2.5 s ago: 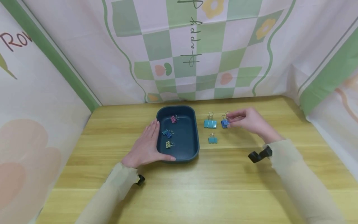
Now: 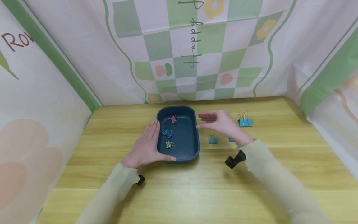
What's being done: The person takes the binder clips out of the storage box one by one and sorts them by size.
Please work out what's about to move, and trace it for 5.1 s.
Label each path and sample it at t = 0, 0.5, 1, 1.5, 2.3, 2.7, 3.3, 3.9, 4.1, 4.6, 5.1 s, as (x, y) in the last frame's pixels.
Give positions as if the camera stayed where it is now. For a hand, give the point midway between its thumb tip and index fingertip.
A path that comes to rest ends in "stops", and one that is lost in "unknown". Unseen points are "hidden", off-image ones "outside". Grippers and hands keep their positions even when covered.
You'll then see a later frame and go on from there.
pink binder clip: (174, 119) (174, 119) (174, 119) (173, 122) (172, 120) (172, 118) (183, 108) (209, 102) (222, 100) (244, 113) (250, 131)
right hand: (205, 120) (185, 110) (182, 113) (181, 120) (181, 118) (181, 113) (193, 103) (218, 98) (230, 97) (251, 108) (255, 128)

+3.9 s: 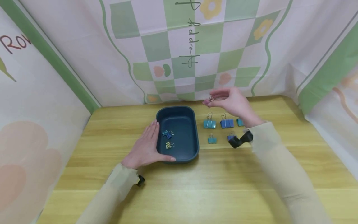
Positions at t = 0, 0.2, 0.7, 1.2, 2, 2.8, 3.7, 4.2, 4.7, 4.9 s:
pink binder clip: (207, 102) (220, 100) (243, 113) (248, 131) (248, 136) stops
right hand: (216, 98) (228, 97) (249, 108) (253, 128) (252, 130) (224, 114) (184, 128) (176, 130) stops

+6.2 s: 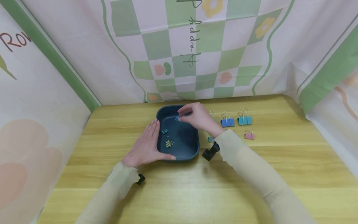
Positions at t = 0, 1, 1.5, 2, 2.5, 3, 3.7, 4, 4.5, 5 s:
small blue binder clip: (177, 119) (209, 110) (219, 113) (221, 121) (217, 138) (214, 151) stops
right hand: (186, 116) (217, 107) (227, 111) (230, 119) (226, 136) (222, 148) (223, 147) (220, 138) (203, 129) (181, 132)

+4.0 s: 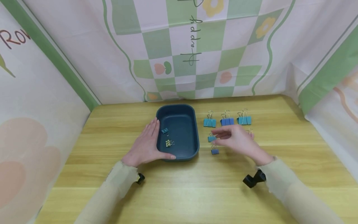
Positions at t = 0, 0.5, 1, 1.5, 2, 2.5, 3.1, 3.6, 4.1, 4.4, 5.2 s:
yellow binder clip: (168, 143) (168, 143) (168, 143) (168, 143) (169, 144) (168, 142) (174, 130) (191, 117) (210, 109) (219, 110) (236, 117)
right hand: (219, 138) (203, 129) (180, 132) (175, 137) (177, 141) (176, 141) (182, 126) (198, 114) (218, 106) (227, 107) (243, 114)

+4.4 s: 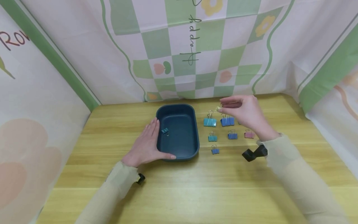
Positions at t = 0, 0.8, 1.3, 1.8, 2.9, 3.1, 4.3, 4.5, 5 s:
yellow binder clip: (219, 110) (236, 117) (234, 132) (236, 149) stops
right hand: (227, 106) (243, 113) (242, 130) (241, 146) (239, 131) (234, 126) (176, 132) (173, 132) (172, 134)

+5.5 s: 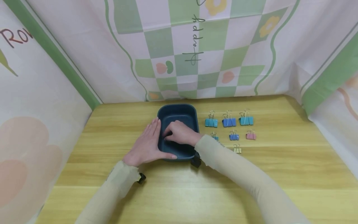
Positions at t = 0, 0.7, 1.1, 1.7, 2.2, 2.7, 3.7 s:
small teal binder clip: (166, 132) (167, 132) (168, 129) (186, 114) (216, 113) (242, 120) (253, 147)
right hand: (170, 138) (171, 134) (174, 131) (191, 115) (223, 111) (250, 118) (260, 145)

